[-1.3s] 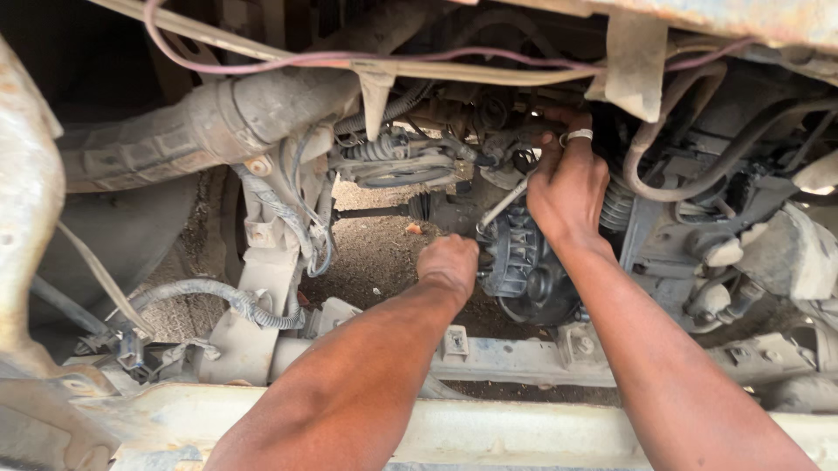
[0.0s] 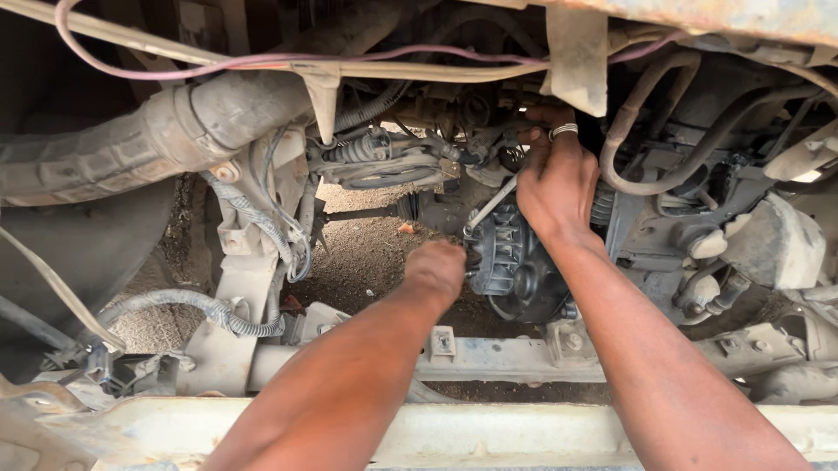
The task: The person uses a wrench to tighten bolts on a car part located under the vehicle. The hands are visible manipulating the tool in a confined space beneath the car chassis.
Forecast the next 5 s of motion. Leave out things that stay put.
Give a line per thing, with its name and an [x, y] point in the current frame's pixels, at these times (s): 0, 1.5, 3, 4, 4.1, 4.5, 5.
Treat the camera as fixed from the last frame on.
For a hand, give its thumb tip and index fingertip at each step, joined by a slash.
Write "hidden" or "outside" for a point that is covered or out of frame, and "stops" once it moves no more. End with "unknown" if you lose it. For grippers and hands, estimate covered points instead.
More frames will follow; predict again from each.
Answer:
silver ring spanner: [503, 195] [512, 171] [513, 176] [512, 176] stops
slim metal socket driver: [469, 273] [465, 224] hidden hidden hidden [463, 225] [465, 221]
left hand: [448, 271]/[448, 268] [444, 214]/[451, 211] [432, 235]/[442, 227] stops
right hand: [541, 133]/[535, 113] [555, 126]/[545, 108] [558, 128]/[546, 116] [553, 125]/[540, 117] stops

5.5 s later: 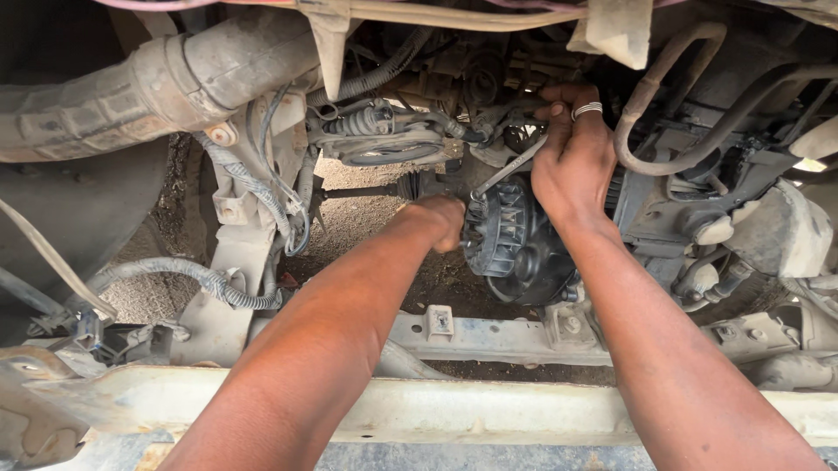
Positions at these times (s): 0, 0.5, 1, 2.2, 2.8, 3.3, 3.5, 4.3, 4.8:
silver ring spanner: [515, 164] [518, 163] [514, 168] [465, 203] [445, 197] [456, 198] [434, 171] [433, 299] [463, 184]
slim metal socket driver: [463, 243] [463, 251] [463, 253] [451, 248] [448, 256] [449, 249] stops
left hand: [437, 243]/[446, 227] [437, 248]/[444, 233] [435, 256]/[446, 240] [433, 244]/[442, 243] [434, 250]/[452, 250] [436, 245]/[449, 244] [437, 244]/[452, 241] [422, 266]/[423, 255] [435, 239]/[435, 252]
right hand: [565, 106]/[556, 97] [565, 106]/[555, 96] [559, 107]/[549, 100] [486, 135]/[484, 114] [449, 142]/[460, 123] [476, 134]/[489, 120] [445, 144]/[467, 135] [450, 285]/[432, 293] [461, 195]/[453, 171]

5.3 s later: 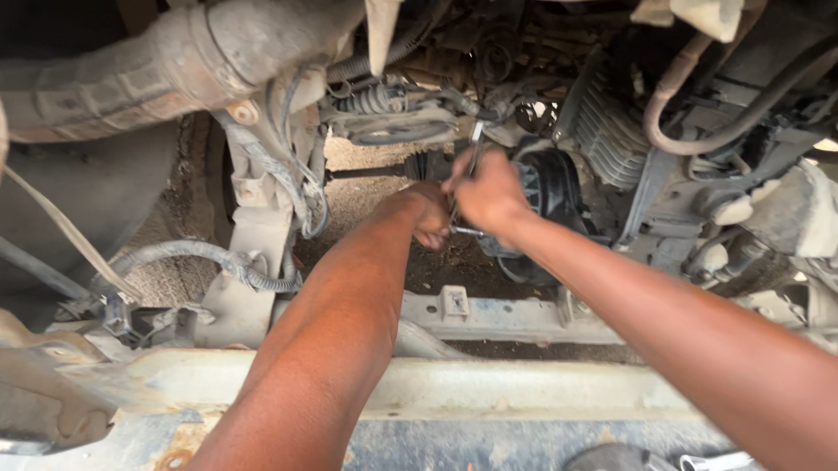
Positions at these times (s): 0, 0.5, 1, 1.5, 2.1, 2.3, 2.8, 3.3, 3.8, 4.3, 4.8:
silver ring spanner: [466, 173] [461, 260] [459, 182] [471, 270] [470, 173] [459, 171] [473, 220] [479, 202] [459, 170] [452, 281] [476, 186]
left hand: [451, 229]/[444, 235] [439, 245]/[434, 236] [441, 241]/[436, 239] [441, 243]/[443, 220] [432, 232]/[443, 222] [433, 230]/[443, 216] [436, 233]/[444, 215] [435, 232]/[446, 208] [436, 226]/[441, 208] [431, 234]/[440, 217] [428, 223]/[443, 212]
right hand: [457, 177]/[452, 170] [502, 276]/[468, 273] [456, 143]/[462, 133] [517, 293]/[475, 288] [483, 128]/[487, 125] [469, 115]/[484, 103] [452, 242]/[441, 243] [492, 207]/[483, 211] [473, 121]/[471, 117] [464, 317]/[474, 305] [486, 172]/[482, 179]

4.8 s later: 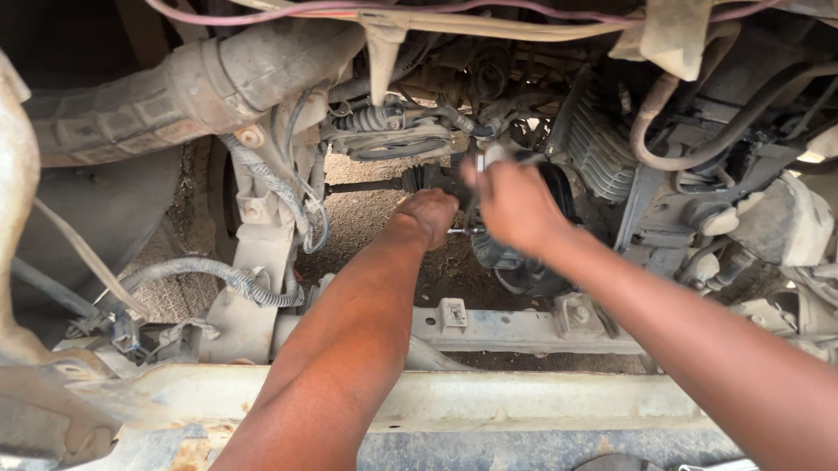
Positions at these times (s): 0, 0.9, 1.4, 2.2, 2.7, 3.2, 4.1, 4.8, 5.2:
silver ring spanner: [474, 194] [467, 271] [457, 197] [455, 175] [457, 186] [447, 263] [454, 177] [462, 265] [462, 182]
left hand: [427, 230]/[442, 219] [434, 234]/[441, 219] [433, 234]/[440, 213] [431, 227]/[428, 211] [430, 228]/[430, 217] [434, 223]/[431, 205] [437, 218]/[434, 233] stops
right hand: [484, 181]/[480, 187] [507, 285]/[471, 300] [458, 182]/[451, 185] [464, 136]/[475, 134] [462, 144]/[465, 147] [457, 308]/[440, 300] [467, 138]/[470, 166] [468, 292]/[462, 292] [464, 162]/[471, 175]

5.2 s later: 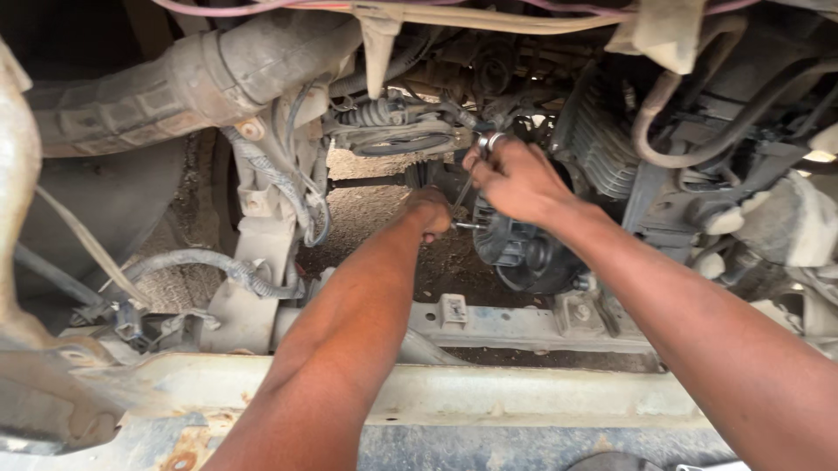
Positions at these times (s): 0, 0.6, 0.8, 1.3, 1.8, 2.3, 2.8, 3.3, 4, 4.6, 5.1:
silver ring spanner: [467, 184] [467, 174] [484, 179] [489, 183] [499, 181] [494, 181] [495, 182] [494, 181] [498, 179] stops
left hand: [447, 226]/[442, 231] [449, 219]/[446, 230] [446, 229]/[441, 241] [450, 209]/[443, 234] [447, 225]/[446, 217] [448, 223]/[442, 203] [463, 222]/[449, 209] [454, 222]/[445, 204] [453, 227]/[454, 211] [480, 232]/[472, 219] [487, 229]/[467, 211]
right hand: [471, 165]/[477, 177] [479, 125]/[488, 127] [495, 141]/[507, 141] [505, 146]/[514, 145] [518, 142]/[523, 138] [517, 143]/[520, 141] [514, 143]/[523, 143] [518, 141]/[528, 143] [519, 143]/[526, 145] [516, 140]/[524, 142] [512, 140]/[519, 138]

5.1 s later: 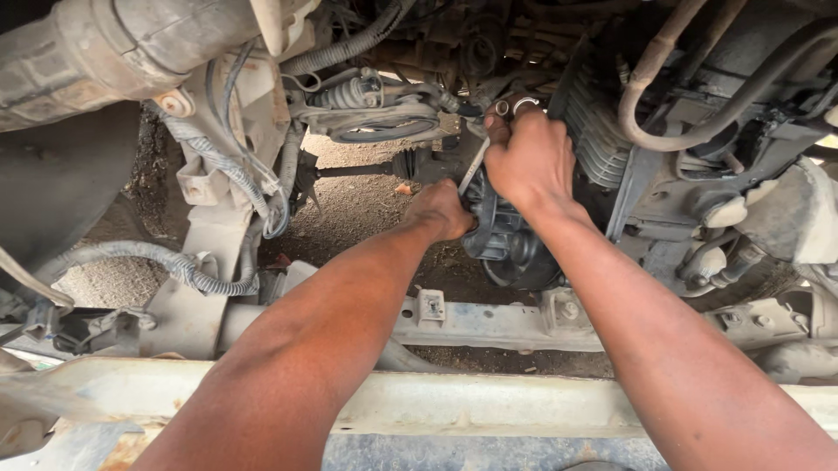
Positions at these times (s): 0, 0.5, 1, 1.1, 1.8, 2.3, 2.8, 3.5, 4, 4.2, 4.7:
silver ring spanner: [478, 157] [475, 157] [487, 142] [487, 142] [501, 142] [497, 142] [483, 133] [480, 149] [478, 155] stops
slim metal socket driver: hidden hidden [438, 226] [435, 223] [447, 228] [471, 220] [459, 221] [441, 223] [444, 226] stops
left hand: [474, 219]/[453, 201] [443, 215]/[434, 224] [464, 226]/[463, 231] [461, 220]/[460, 227] [476, 230]/[474, 220] [475, 234]/[464, 215] [475, 233]/[473, 216] [450, 231]/[465, 227] [455, 232]/[472, 227] [459, 233]/[465, 228] [429, 239]/[424, 223]
right hand: [496, 120]/[505, 118] [491, 121]/[499, 120] [504, 97]/[515, 97] [508, 97]/[521, 103] [520, 89]/[525, 86] [522, 89]/[532, 94] [480, 127]/[481, 120] [486, 136]/[484, 109] [477, 135]/[477, 101] [471, 136]/[469, 95] [476, 146]/[481, 100]

